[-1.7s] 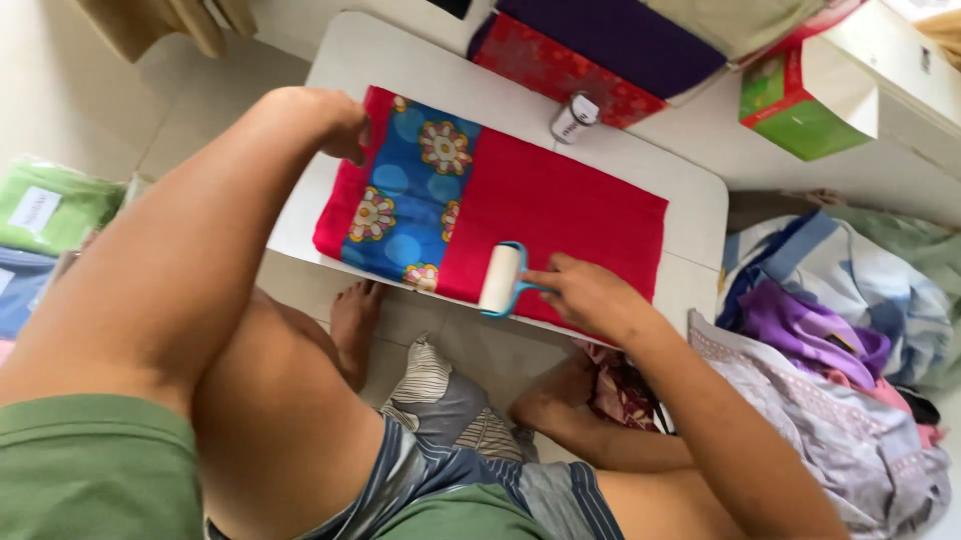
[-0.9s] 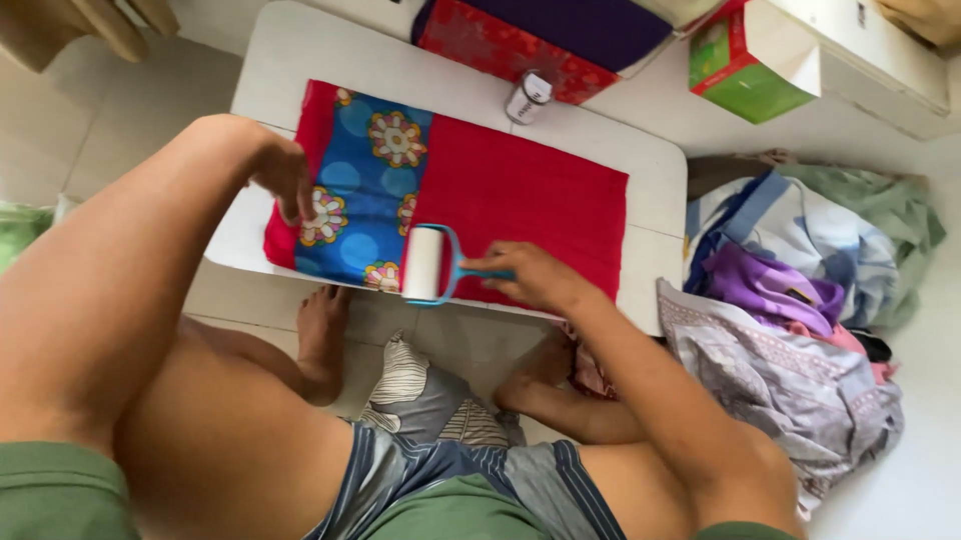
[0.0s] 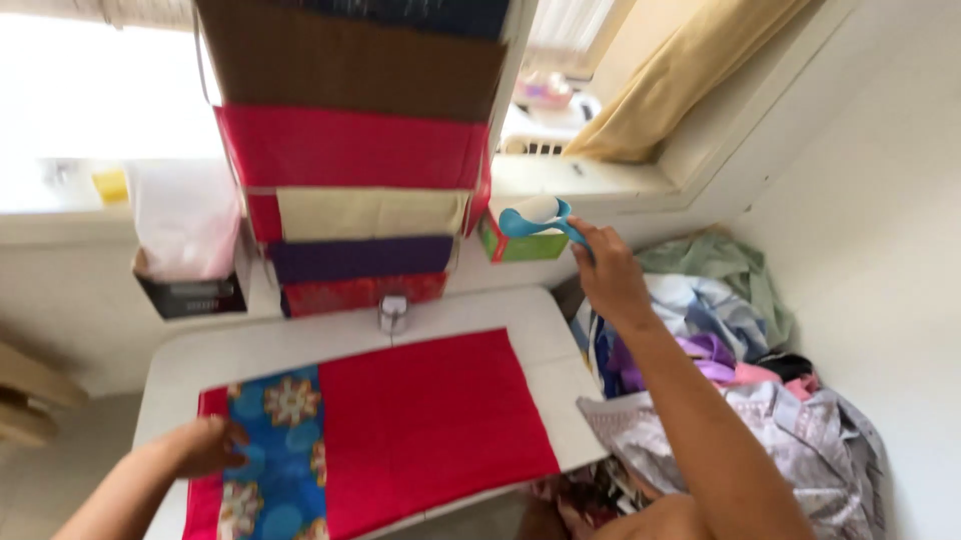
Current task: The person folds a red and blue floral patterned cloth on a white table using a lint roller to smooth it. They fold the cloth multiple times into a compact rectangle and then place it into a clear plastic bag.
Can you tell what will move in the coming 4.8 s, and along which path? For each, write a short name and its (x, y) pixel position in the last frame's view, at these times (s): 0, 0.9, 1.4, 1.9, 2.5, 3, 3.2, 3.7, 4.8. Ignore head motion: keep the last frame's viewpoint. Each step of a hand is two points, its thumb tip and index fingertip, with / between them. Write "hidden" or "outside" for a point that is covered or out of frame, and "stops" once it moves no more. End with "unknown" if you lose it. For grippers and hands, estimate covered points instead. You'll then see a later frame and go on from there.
red and blue floral cloth: (368, 438) (368, 438) (370, 426) (376, 412) (380, 429) (379, 436) (372, 440) stops
lint roller with blue handle: (547, 224) (550, 232) (550, 232) (550, 232) (550, 232) (550, 232) (550, 232) (550, 232) (435, 368)
left hand: (244, 462)/(248, 443) (250, 385)/(275, 360) (232, 379)/(238, 376) (227, 427)/(230, 410) (222, 527)/(230, 517) outside/(225, 524) (238, 474)/(227, 467) (237, 514)/(248, 444) (244, 499)/(253, 449)
right hand: (576, 245)/(571, 218) (481, 332)/(467, 308) (490, 323)/(486, 318) (521, 348)/(519, 342) (539, 406)/(531, 404) (534, 436)/(534, 428) (505, 406)/(516, 396) (515, 429)/(486, 385) (457, 370)/(444, 351)

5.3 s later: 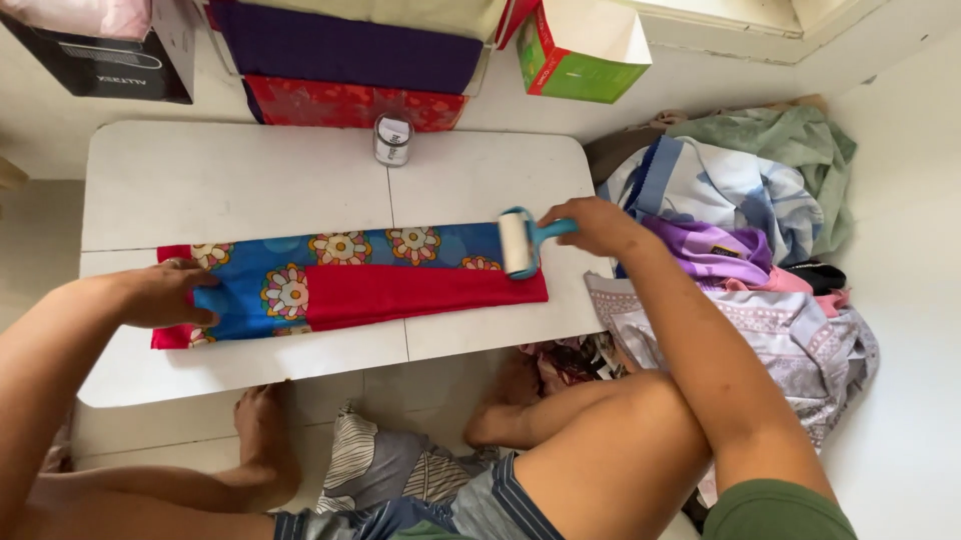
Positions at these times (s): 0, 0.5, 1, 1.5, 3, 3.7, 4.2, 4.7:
lint roller with blue handle: (532, 239) (533, 246) (559, 248) (504, 270) (248, 297) (181, 316) (240, 259) (217, 257)
left hand: (217, 320)/(217, 280) (218, 310)/(215, 276) (208, 315)/(214, 306) (205, 333)/(211, 336) (168, 257)/(174, 250) (153, 254)/(161, 246) (138, 247)/(148, 248) (173, 287)/(175, 248)
right hand: (561, 241)/(541, 227) (563, 249)/(543, 238) (587, 254)/(567, 239) (531, 277)/(514, 260) (262, 300)/(234, 285) (211, 319)/(176, 302) (266, 262)/(244, 248) (258, 264)/(226, 247)

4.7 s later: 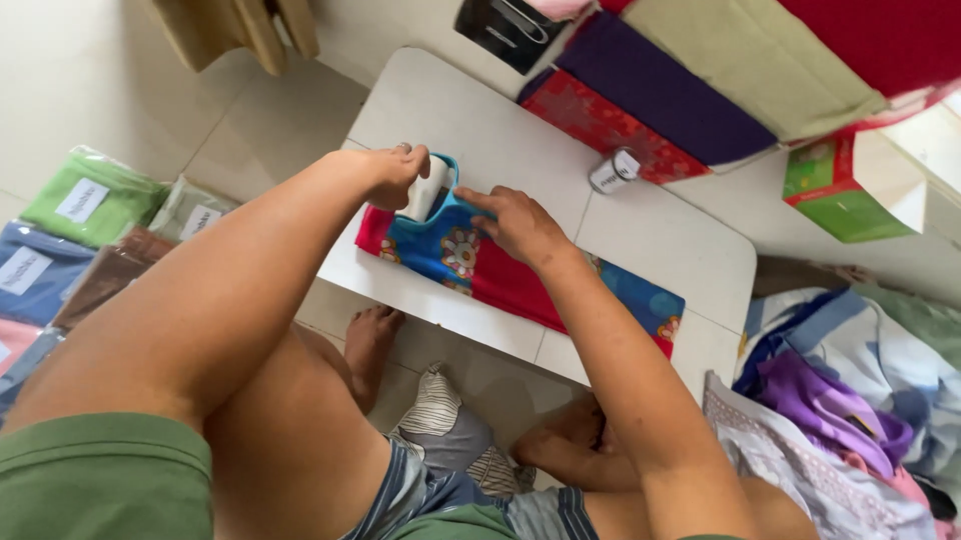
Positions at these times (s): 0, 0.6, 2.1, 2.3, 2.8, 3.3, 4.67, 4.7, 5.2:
lint roller with blue handle: (440, 195) (651, 300) (561, 287) (504, 284) (616, 328) (519, 291) (703, 360) (705, 362) (919, 191)
left hand: (400, 203)/(415, 172) (402, 231)/(416, 203) (365, 252)/(391, 249) (363, 254)/(388, 248) (367, 250)/(390, 252) (384, 217)/(391, 204) (399, 246)/(387, 233) (397, 244)/(386, 232) (413, 201)/(434, 164)
right hand: (475, 220)/(458, 193) (696, 318)/(671, 295) (603, 309)/(587, 283) (539, 309)/(521, 281) (653, 347)/(632, 324) (549, 306)/(527, 284) (752, 383)/(717, 355) (756, 383)/(719, 356) (922, 245)/outside

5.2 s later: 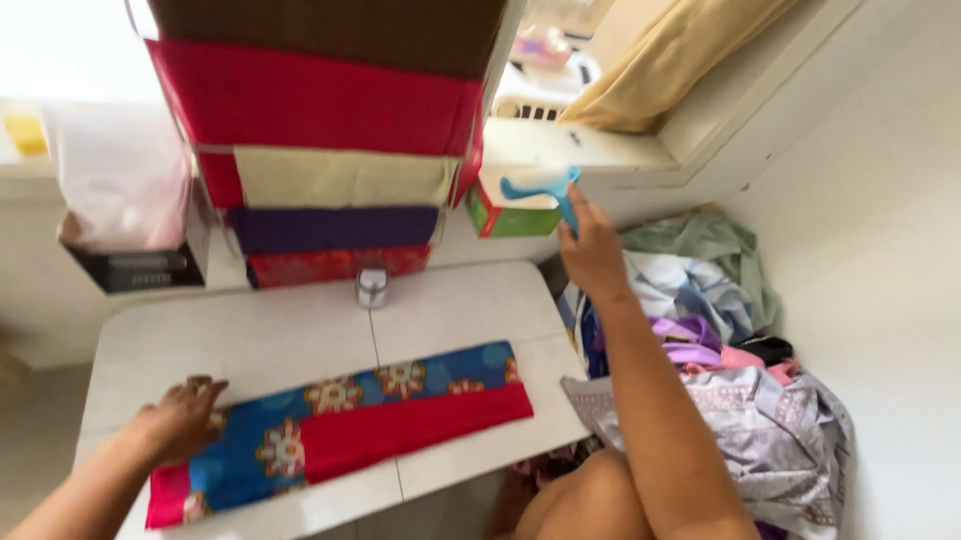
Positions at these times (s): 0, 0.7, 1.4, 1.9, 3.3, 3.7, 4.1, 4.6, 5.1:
red and blue floral cloth: (345, 424) (345, 424) (358, 340) (345, 418) (351, 423) (340, 426) stops
lint roller with blue handle: (547, 189) (537, 211) (537, 211) (537, 211) (537, 211) (537, 211) (537, 211) (517, 205) (410, 376)
left hand: (219, 429)/(224, 382) (217, 437)/(231, 398) (173, 388)/(179, 371) (176, 513)/(188, 505) (187, 421)/(184, 419) (167, 424)/(163, 401) (215, 485)/(230, 422) (199, 461)/(193, 436) (212, 468)/(230, 441)
right hand: (564, 223)/(569, 182) (503, 367)/(461, 334) (518, 312)/(510, 302) (519, 421)/(510, 414) (487, 399)/(471, 370) (486, 398)/(471, 369) (491, 392)/(477, 363) (534, 224)/(540, 187) (438, 372)/(416, 358)

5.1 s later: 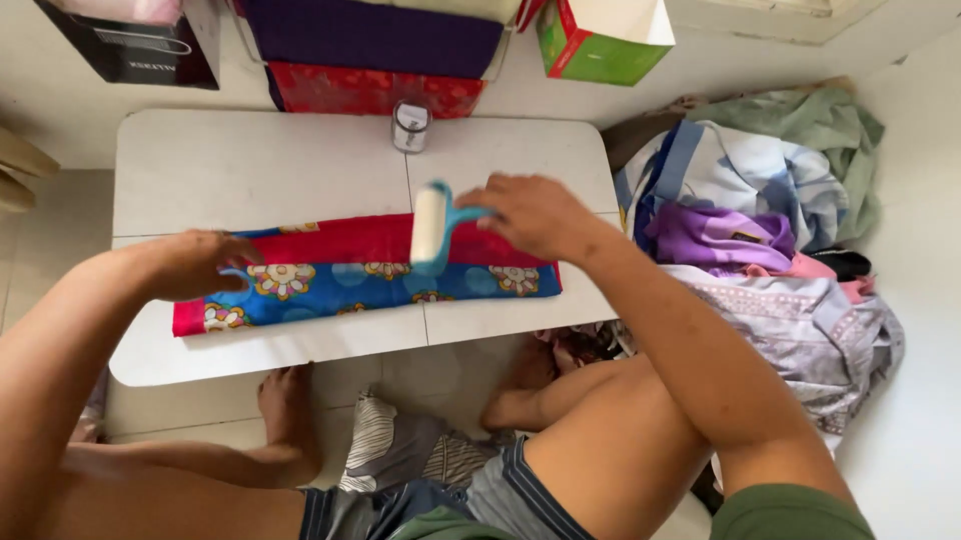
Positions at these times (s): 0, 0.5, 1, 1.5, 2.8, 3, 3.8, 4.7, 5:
lint roller with blue handle: (444, 224) (589, 239) (554, 247) (518, 235) (385, 251) (347, 253) (431, 241) (455, 245) (457, 245)
left hand: (240, 285)/(258, 262) (220, 302)/(229, 266) (223, 305)/(234, 269) (221, 292)/(223, 236) (204, 304)/(208, 275) (203, 315)/(210, 281) (219, 260)/(216, 241) (214, 270)/(205, 246) (188, 254)/(206, 246)
right hand: (477, 222)/(455, 203) (622, 240)/(596, 232) (583, 250)/(564, 240) (544, 239)/(527, 222) (405, 249)/(391, 239) (368, 248)/(349, 238) (463, 242)/(440, 212) (487, 245)/(475, 229) (489, 244)/(477, 228)

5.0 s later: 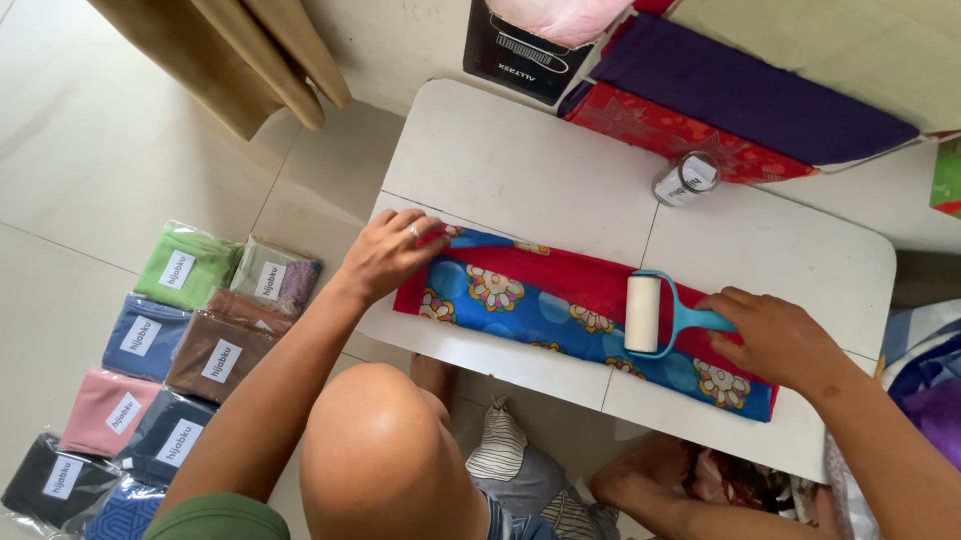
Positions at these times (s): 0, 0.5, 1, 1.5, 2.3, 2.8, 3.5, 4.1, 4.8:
lint roller with blue handle: (667, 315) (670, 317) (675, 319) (633, 317) (563, 309) (462, 265) (437, 264) (471, 311) (756, 369)
left hand: (432, 234)/(451, 235) (442, 238)/(440, 233) (433, 216)/(417, 234) (442, 289)/(448, 247) (398, 295)/(417, 238) (380, 212)/(396, 212) (384, 200)/(404, 186) (415, 265)/(428, 240) (428, 270)/(434, 224)
right hand: (713, 338)/(702, 310) (714, 340)/(704, 309) (722, 341)/(710, 309) (676, 340)/(656, 306) (597, 326)/(579, 301) (484, 268)/(467, 250) (456, 272)/(430, 247) (505, 328)/(476, 300) (786, 386)/(756, 356)

